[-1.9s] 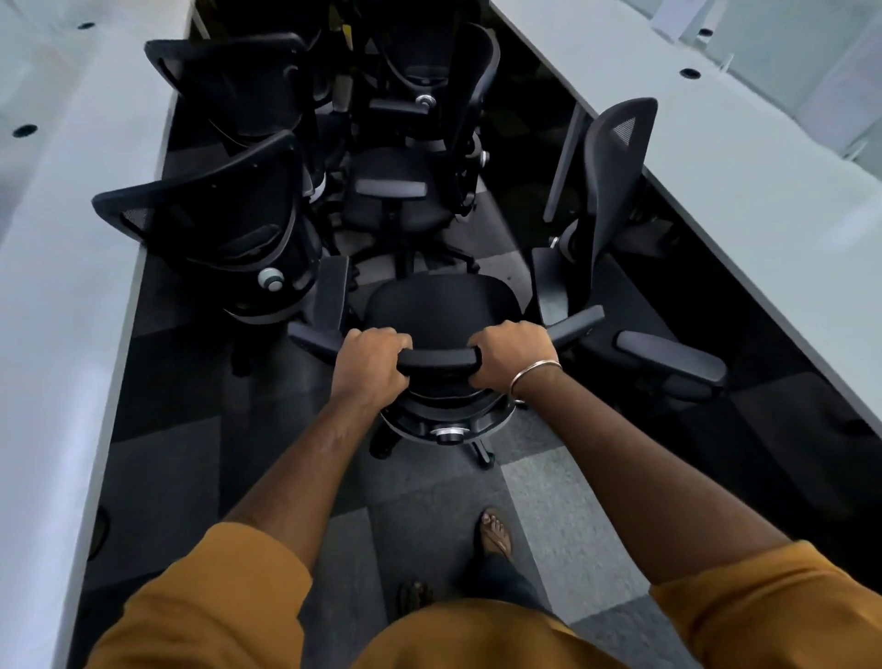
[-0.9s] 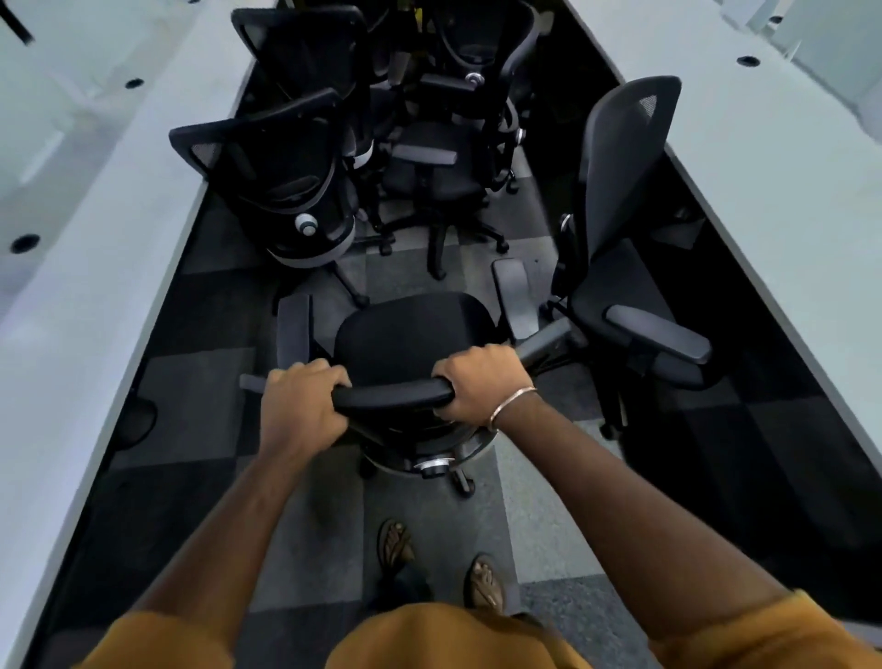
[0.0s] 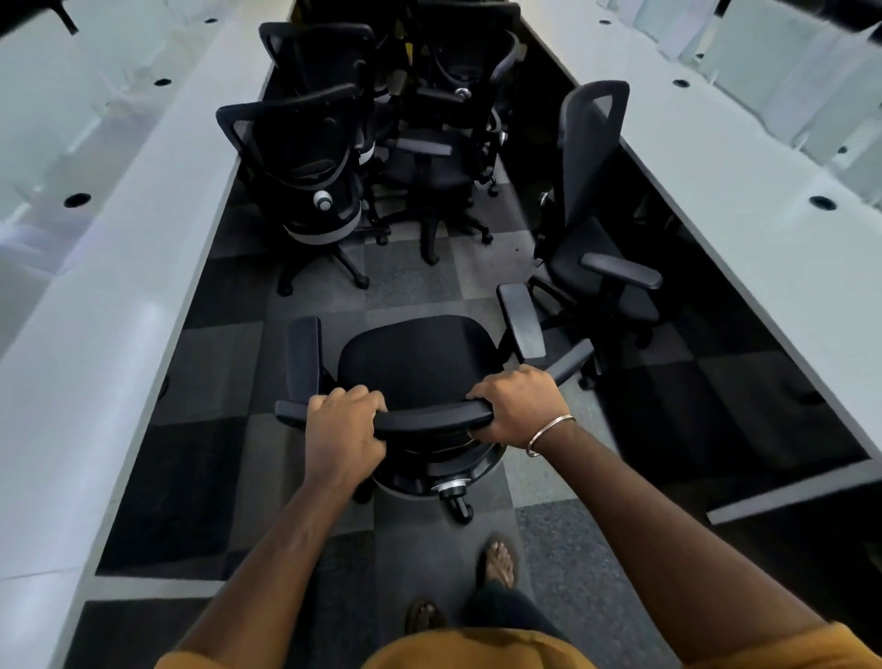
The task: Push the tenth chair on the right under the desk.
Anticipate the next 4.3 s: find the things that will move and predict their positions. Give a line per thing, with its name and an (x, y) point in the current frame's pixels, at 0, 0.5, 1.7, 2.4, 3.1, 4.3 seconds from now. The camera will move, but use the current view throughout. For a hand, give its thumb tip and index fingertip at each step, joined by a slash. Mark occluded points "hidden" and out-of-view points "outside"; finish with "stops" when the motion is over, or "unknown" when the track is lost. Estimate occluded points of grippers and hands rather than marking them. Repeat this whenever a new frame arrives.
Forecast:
black mesh-back office chair: (425, 400) (443, 533) outside hidden hidden hidden
left hand: (377, 432)/(384, 427) (368, 580)/(380, 565) outside unknown
right hand: (469, 424)/(475, 401) (491, 569)/(499, 533) outside unknown

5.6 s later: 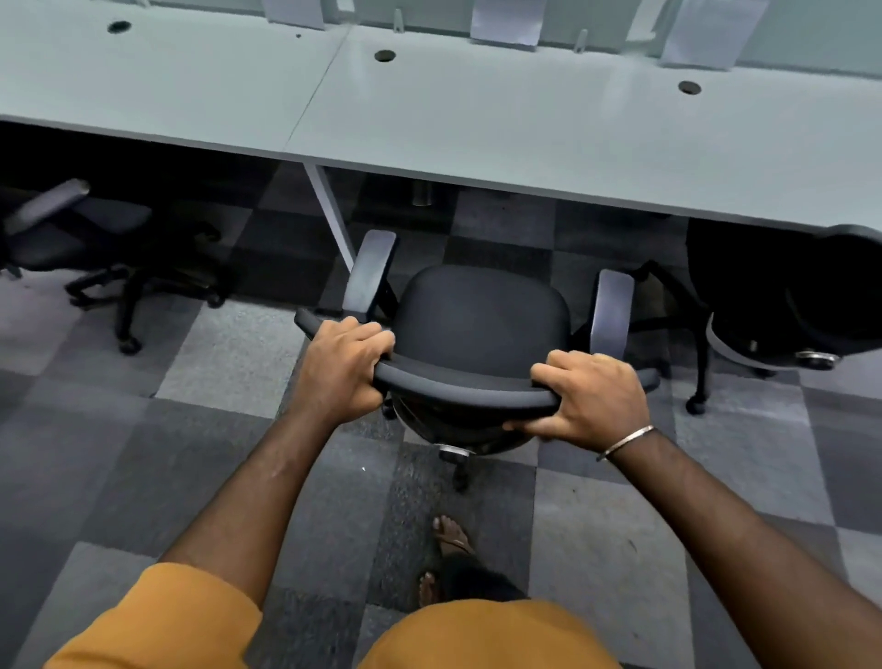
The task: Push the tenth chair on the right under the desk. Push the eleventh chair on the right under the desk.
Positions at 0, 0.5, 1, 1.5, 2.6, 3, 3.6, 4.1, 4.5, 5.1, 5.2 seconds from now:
black mesh-back office chair: (475, 366) (448, 309) (421, 270) (415, 258) (407, 234) stops
left hand: (367, 380)/(375, 363) (349, 284)/(358, 270) (312, 217)/(314, 205) (303, 194)/(322, 176) (333, 194)/(329, 108) (331, 203)/(326, 116) (317, 263)/(316, 203) (310, 334)/(305, 291) (233, 389)/(229, 369) (50, 508)/(47, 489) (13, 525)/(12, 504)
right hand: (507, 424)/(554, 391) (470, 308)/(505, 280) (399, 250)/(422, 202) (375, 240)/(411, 168) (399, 201)/(410, 116) (396, 209)/(411, 125) (385, 266)/(403, 194) (381, 314)/(390, 267) (283, 338)/(285, 313) (83, 403)/(83, 384) (43, 413)/(45, 397)

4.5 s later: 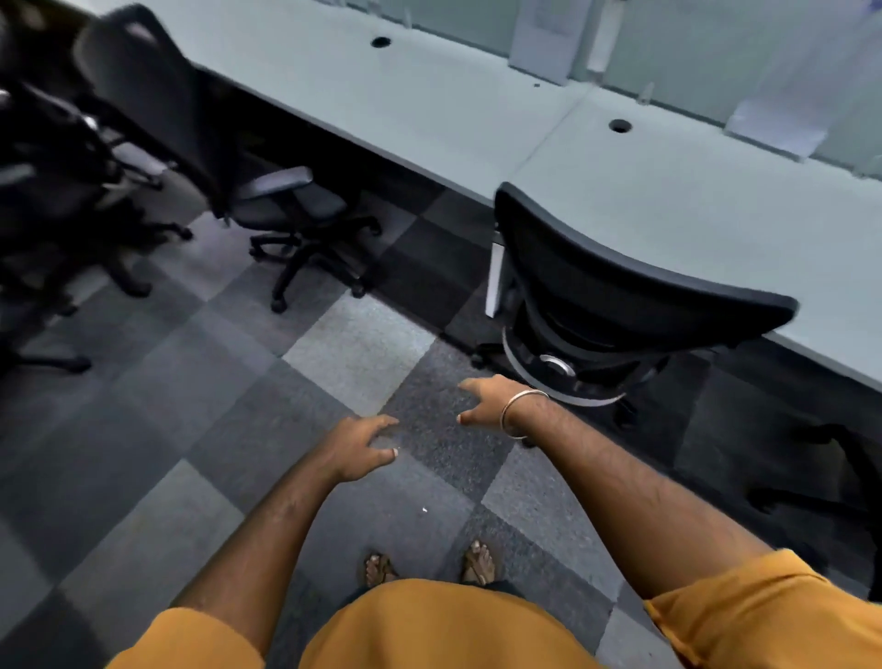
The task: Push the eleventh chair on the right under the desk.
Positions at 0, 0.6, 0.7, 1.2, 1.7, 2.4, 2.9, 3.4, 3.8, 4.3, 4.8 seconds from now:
left hand: (397, 455)/(393, 423) (211, 498)/(211, 471) (180, 502)/(183, 475) (78, 491)/(82, 469) (6, 405)/(5, 396) outside outside outside outside outside outside
right hand: (458, 419)/(461, 385) (270, 413)/(273, 389) (238, 410)/(241, 390) (94, 387)/(100, 376) (22, 323)/(29, 319) outside outside outside outside outside outside

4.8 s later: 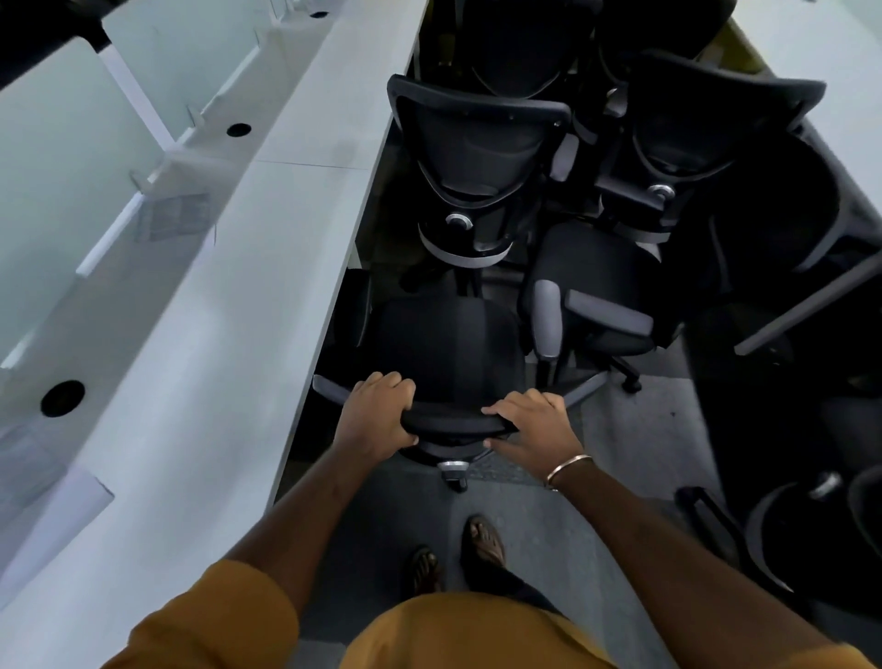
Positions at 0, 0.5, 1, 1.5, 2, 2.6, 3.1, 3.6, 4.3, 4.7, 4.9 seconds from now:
black mesh-back office chair: (448, 393) (471, 434) (505, 499) (533, 597) outside outside outside outside outside outside outside
left hand: (416, 445)/(403, 414) (469, 511)/(459, 479) (530, 626)/(517, 564) outside outside outside outside unknown
right hand: (484, 443)/(484, 413) (536, 514)/(533, 471) (605, 627)/(592, 562) outside outside outside outside unknown

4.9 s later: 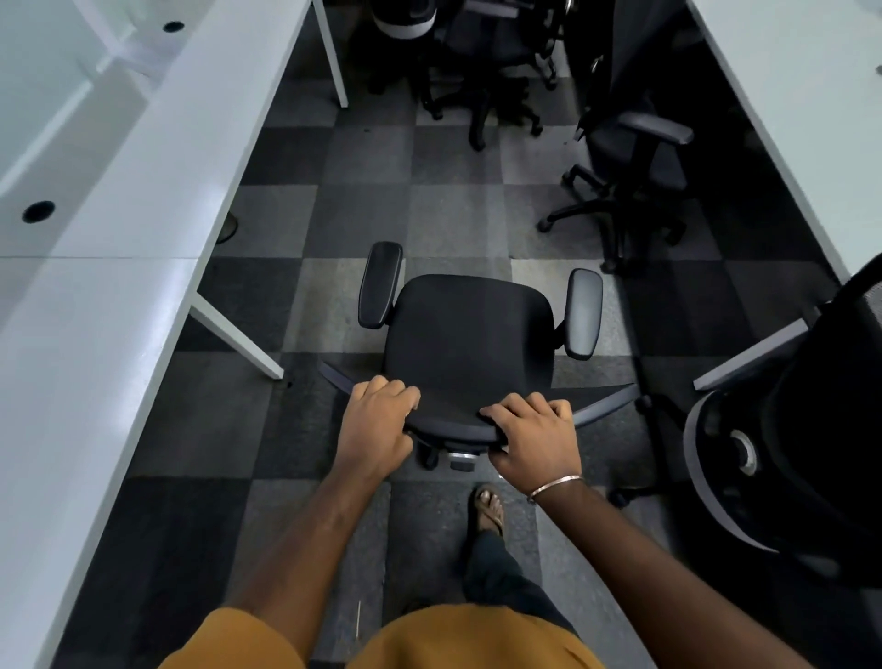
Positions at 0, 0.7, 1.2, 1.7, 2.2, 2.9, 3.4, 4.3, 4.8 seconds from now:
black mesh-back office chair: (469, 382) (396, 582) outside outside outside (170, 535) (183, 430) (176, 544) (171, 513)
left hand: (386, 439)/(407, 419) outside outside outside outside (216, 599)/(179, 591) (190, 510)/(166, 493) outside (209, 596)/(186, 595)
right hand: (496, 453)/(487, 417) (459, 667)/(451, 608) outside outside (370, 656)/(348, 627) (274, 507)/(242, 496) (247, 432)/(225, 418) (281, 513)/(257, 489) (270, 454)/(249, 435)

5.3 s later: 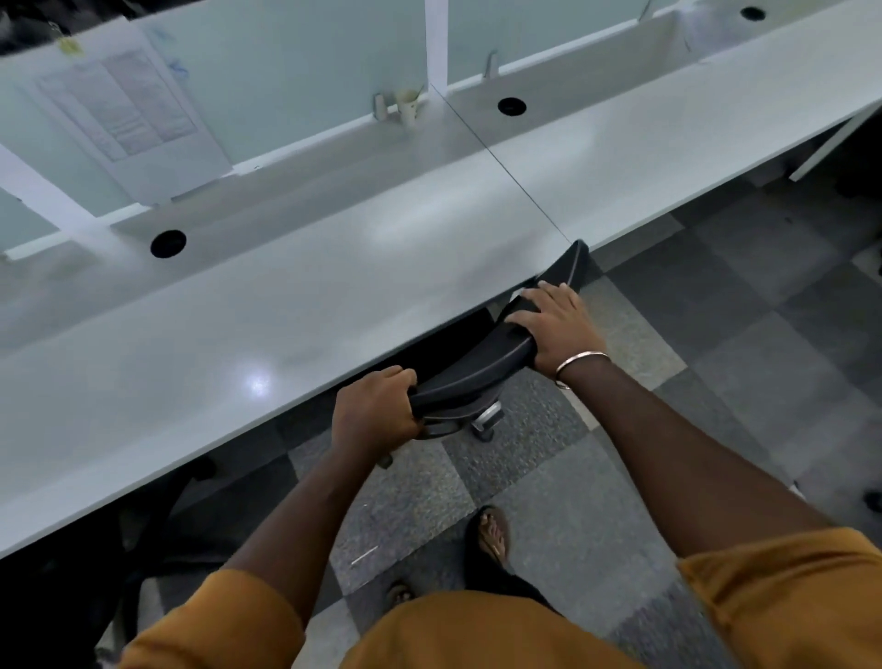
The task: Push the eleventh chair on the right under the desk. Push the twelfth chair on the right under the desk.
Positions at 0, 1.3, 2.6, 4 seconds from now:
black mesh-back office chair: (462, 372) (449, 357) (577, 359) hidden
left hand: (427, 417)/(409, 399) (403, 427)/(400, 372) (766, 475)/(776, 441) outside
right hand: (533, 357)/(514, 327) (491, 418)/(501, 348) (870, 547)/outside outside

